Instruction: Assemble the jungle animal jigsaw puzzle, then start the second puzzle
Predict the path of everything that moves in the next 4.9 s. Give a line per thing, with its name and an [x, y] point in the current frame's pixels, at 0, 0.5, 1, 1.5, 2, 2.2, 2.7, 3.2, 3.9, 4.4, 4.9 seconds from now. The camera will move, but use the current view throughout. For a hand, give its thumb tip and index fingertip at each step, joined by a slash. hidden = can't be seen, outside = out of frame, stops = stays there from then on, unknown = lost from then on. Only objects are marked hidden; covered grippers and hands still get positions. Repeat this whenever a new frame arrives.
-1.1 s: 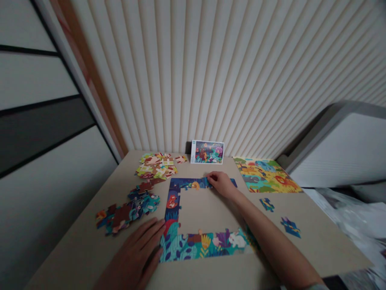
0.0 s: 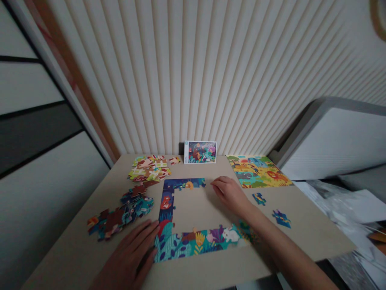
teal puzzle piece with yellow marks: [259, 199] [259, 199] [259, 199] [259, 199] [259, 199] [258, 197] [248, 186] [208, 180] stops
right hand: [215, 188]/[210, 188] [289, 213]/[286, 209] [295, 212]/[289, 209] [287, 212]/[283, 207] [270, 205]/[265, 197] [262, 201]/[254, 192] [252, 187]/[254, 188] [210, 179]/[209, 177] [212, 181]/[211, 180] [235, 186]/[228, 183] [288, 218]/[282, 209]

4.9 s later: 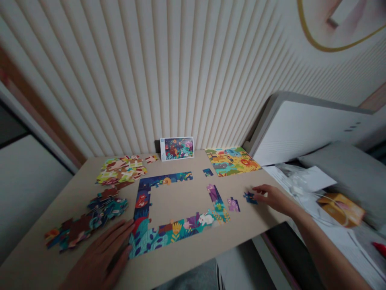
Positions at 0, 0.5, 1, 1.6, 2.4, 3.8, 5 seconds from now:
blue puzzle piece with leaf pattern: [250, 197] [244, 189] [197, 171] [196, 172] stops
dark blue corner puzzle piece: [207, 172] [207, 172] hidden hidden [205, 171] [198, 172] [206, 171]
left hand: [129, 250]/[135, 227] [128, 249]/[135, 226] [130, 249]/[136, 225] [130, 251]/[136, 225] [130, 250]/[136, 225] [176, 188]/[182, 180] [177, 189]/[182, 180]
right hand: [255, 196]/[252, 190] [246, 188]/[247, 188] [198, 171]/[197, 171] [197, 173]/[198, 171] [208, 170]/[205, 168] [198, 177]/[194, 172] [209, 176]/[207, 169]

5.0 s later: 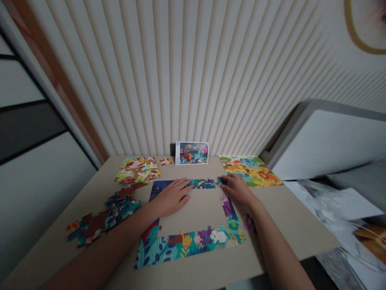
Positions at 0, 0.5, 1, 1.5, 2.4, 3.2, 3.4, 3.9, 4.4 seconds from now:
blue puzzle piece with leaf pattern: [210, 184] [210, 184] [208, 182] [207, 182] [204, 184] [211, 188] [218, 193] [211, 180] [209, 182]
dark blue corner puzzle piece: [221, 181] [212, 182] [214, 179] [214, 179] hidden hidden hidden hidden hidden
right hand: [223, 186]/[221, 178] [210, 188]/[205, 178] [212, 188]/[208, 180] [212, 185]/[208, 181] [202, 189]/[200, 179] [208, 182]/[209, 184] [215, 189]/[219, 193] [212, 179]/[212, 174] [213, 182]/[215, 181]

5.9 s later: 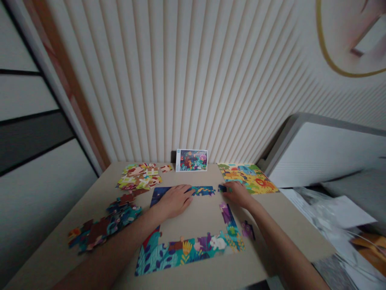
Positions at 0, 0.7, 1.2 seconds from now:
right hand: [226, 194]/[222, 186] [223, 195]/[216, 190] [218, 193]/[214, 188]

